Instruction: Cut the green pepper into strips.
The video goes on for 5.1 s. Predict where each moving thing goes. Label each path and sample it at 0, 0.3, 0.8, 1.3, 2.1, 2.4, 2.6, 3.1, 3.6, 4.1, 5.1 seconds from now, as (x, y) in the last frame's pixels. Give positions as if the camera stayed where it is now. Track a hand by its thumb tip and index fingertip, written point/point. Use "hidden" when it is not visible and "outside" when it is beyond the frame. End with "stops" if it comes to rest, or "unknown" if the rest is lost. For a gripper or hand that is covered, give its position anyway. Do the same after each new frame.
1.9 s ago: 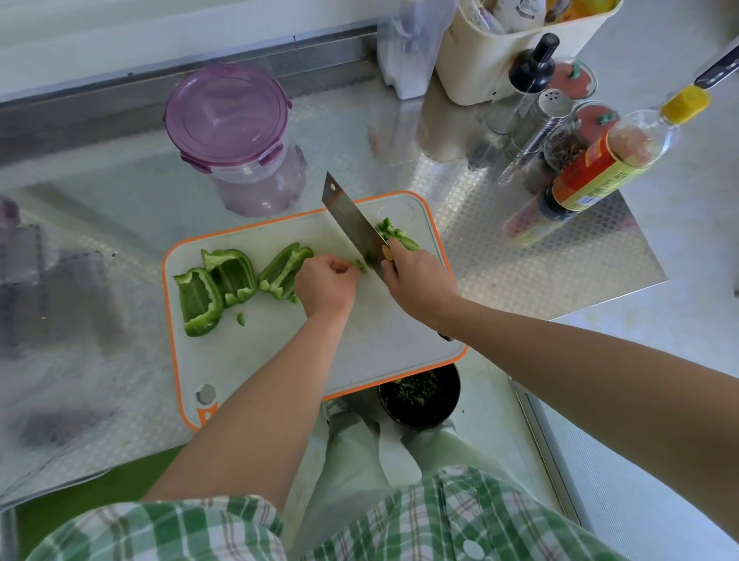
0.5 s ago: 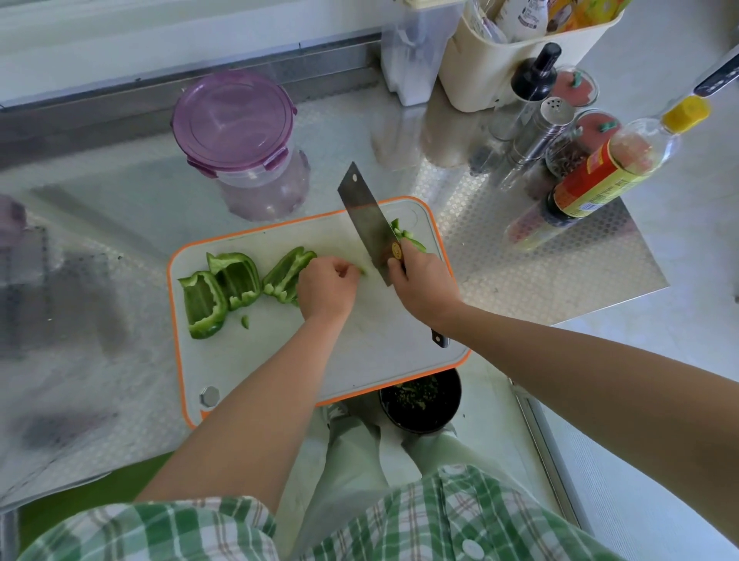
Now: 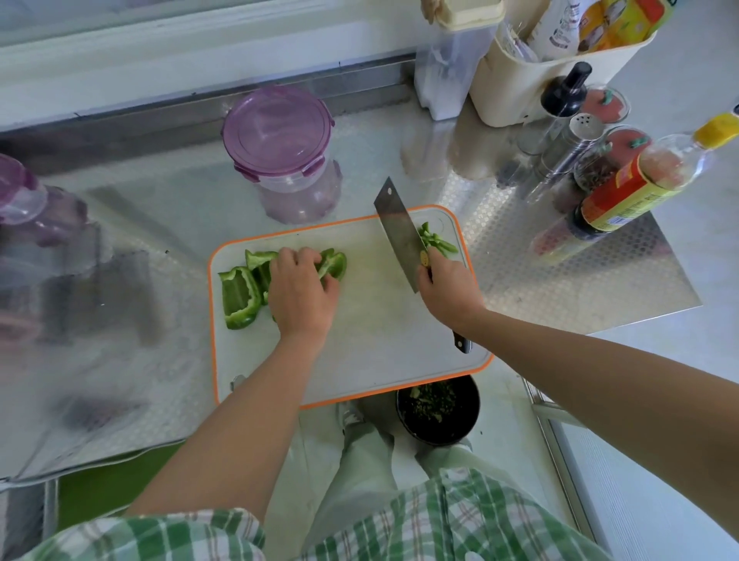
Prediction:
kitchen cleaver with black handle: (405, 242) (384, 241) (385, 252) (384, 249) (386, 244) (386, 263) (384, 263) (378, 265) (356, 263) (377, 249) (378, 250)
green pepper section: (326, 266) (331, 273) (337, 265) (363, 280) (376, 286) (372, 285) stops
left hand: (323, 276)/(316, 264) (329, 288)/(317, 270) (346, 281)/(330, 256) (349, 303)/(358, 264) (366, 288)/(359, 266) (365, 279)/(351, 271) (372, 288)/(353, 286) (355, 283)/(348, 281) (356, 283)/(350, 280) (357, 279)/(351, 278) (361, 280)/(356, 279)
right hand: (423, 263)/(431, 274) (404, 266)/(412, 278) (407, 273)/(418, 284) (410, 272)/(421, 280) (411, 268)/(422, 277) (410, 283)/(420, 290) (407, 285)/(417, 291) (406, 285)/(413, 288) (413, 291)/(400, 278) (406, 273)/(415, 278) (405, 274)/(411, 278)

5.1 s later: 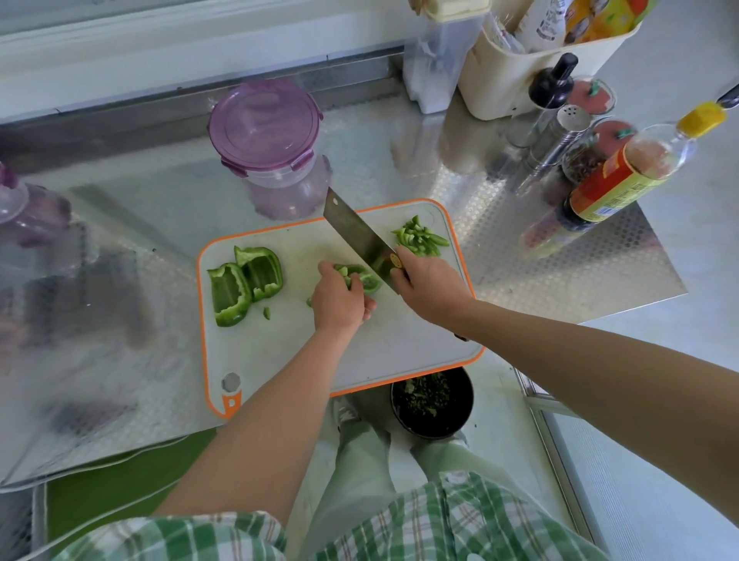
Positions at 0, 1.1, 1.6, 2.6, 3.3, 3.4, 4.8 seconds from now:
left hand: (351, 274)/(347, 274) (353, 274)/(344, 278) (353, 275)/(345, 279) (361, 279)/(354, 281) (361, 278)/(352, 281) (361, 277)/(353, 287) (363, 274)/(352, 289)

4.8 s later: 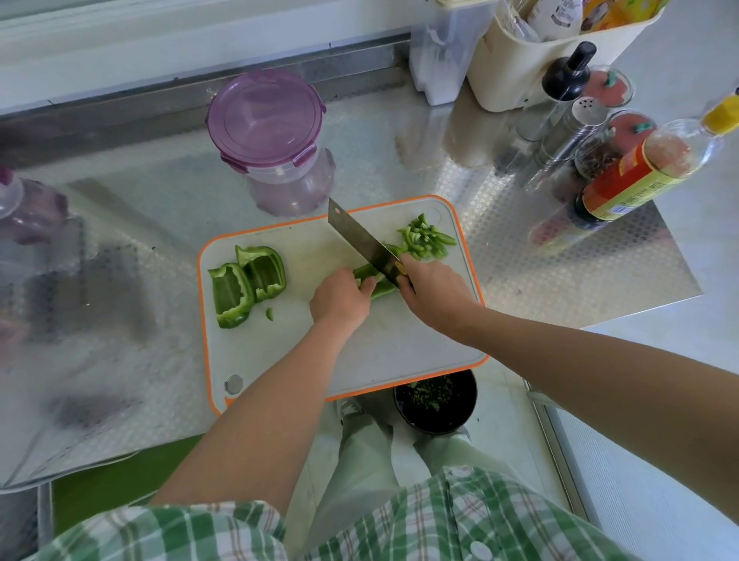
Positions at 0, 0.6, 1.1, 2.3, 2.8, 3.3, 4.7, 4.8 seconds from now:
kitchen cleaver with black handle: (369, 248) (364, 249) (374, 240) (371, 247) (377, 238) (373, 252) (372, 237) (377, 229)
green pepper section: (372, 281) (371, 280) (371, 281) (377, 279) (372, 283) (373, 283) (364, 269) (366, 259)
left hand: (369, 273)/(358, 289) (370, 273)/(358, 289) (367, 274)/(353, 286) (372, 271)/(361, 289) (371, 277)/(357, 287) (370, 275)/(358, 294) (364, 270)/(357, 275) (358, 262)/(355, 248)
right hand: (403, 274)/(408, 275) (400, 274)/(402, 273) (407, 267)/(413, 273) (405, 271)/(409, 273) (402, 266)/(410, 273) (404, 276)/(411, 280) (398, 264)/(407, 272) (402, 258)/(413, 268)

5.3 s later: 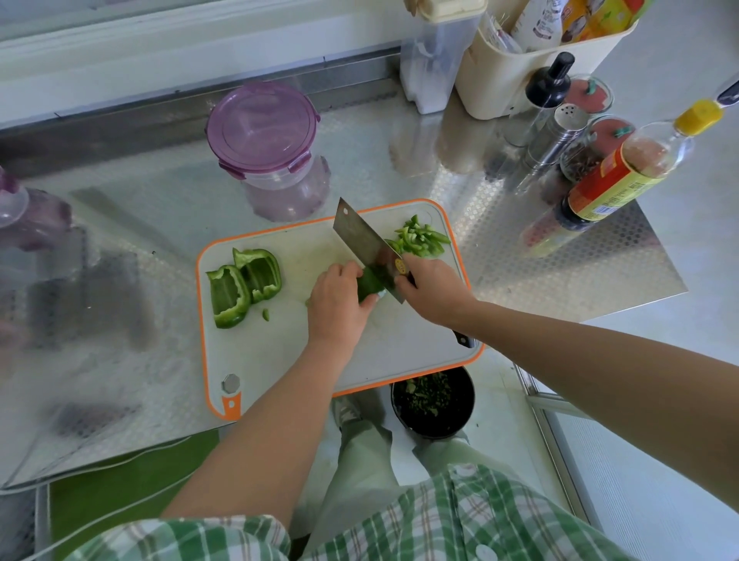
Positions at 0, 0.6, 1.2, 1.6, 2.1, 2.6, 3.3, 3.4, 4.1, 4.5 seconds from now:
kitchen cleaver with black handle: (372, 250) (363, 251) (355, 248) (370, 238) (369, 250) (374, 251) (361, 257) stops
left hand: (376, 294)/(358, 277) (370, 295)/(357, 280) (369, 293)/(357, 279) (373, 296)/(358, 280) (367, 285)/(355, 277) (377, 304)/(356, 274) (351, 282)/(343, 280) (352, 279)/(345, 276) stops
right hand: (400, 274)/(410, 281) (394, 270)/(403, 280) (387, 275)/(393, 277) (394, 267)/(402, 274) (397, 269)/(408, 278) (403, 272)/(413, 280) (391, 279)/(400, 284) (390, 274)/(399, 279) stops

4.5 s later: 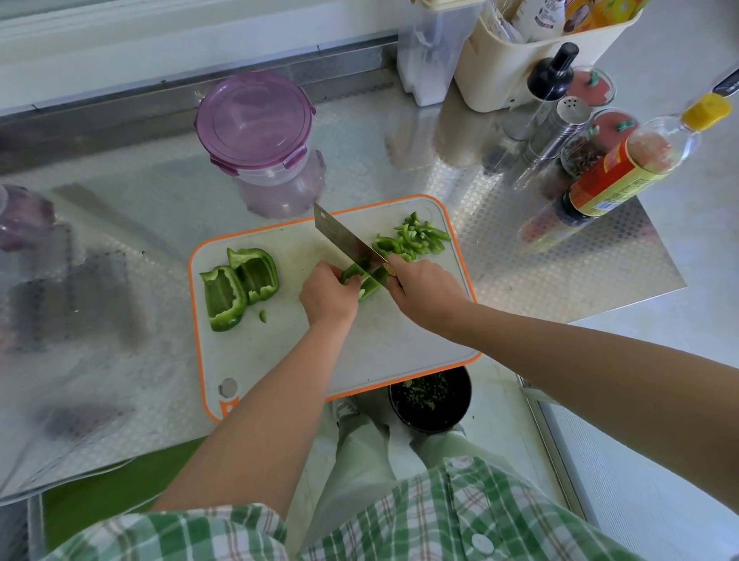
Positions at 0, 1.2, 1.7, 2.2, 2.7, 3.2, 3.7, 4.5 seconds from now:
left hand: (353, 273)/(342, 278) (360, 275)/(350, 281) (364, 280)/(352, 280) (363, 282)/(350, 279) (361, 274)/(347, 278) (363, 275)/(351, 282) stops

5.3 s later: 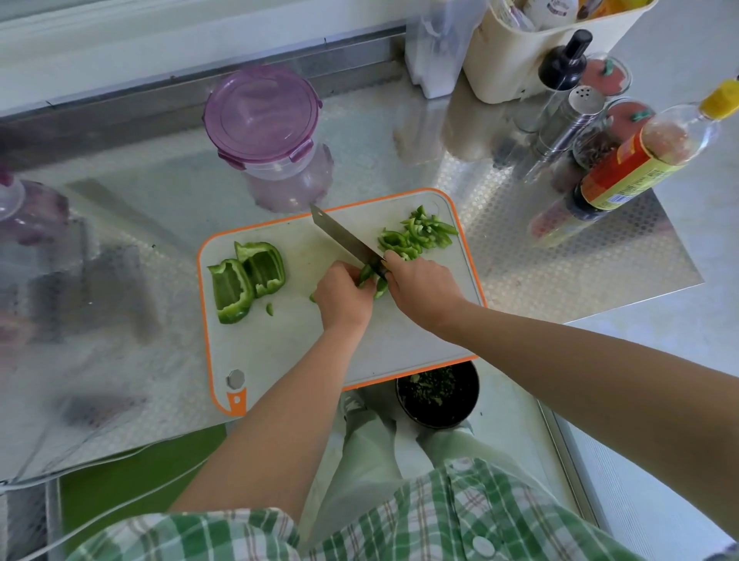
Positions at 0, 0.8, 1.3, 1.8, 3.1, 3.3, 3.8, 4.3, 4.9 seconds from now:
kitchen cleaver with black handle: (353, 245) (365, 244) (356, 241) (361, 233) (359, 242) (354, 241) (363, 233) (362, 241) (358, 236)
right hand: (398, 272)/(396, 268) (398, 270)/(405, 272) (391, 266)/(394, 266) (390, 260)/(399, 264) (387, 270)/(395, 274) (386, 271)/(391, 274) (389, 264)/(399, 272) (391, 270)/(400, 274) (385, 264)/(393, 267)

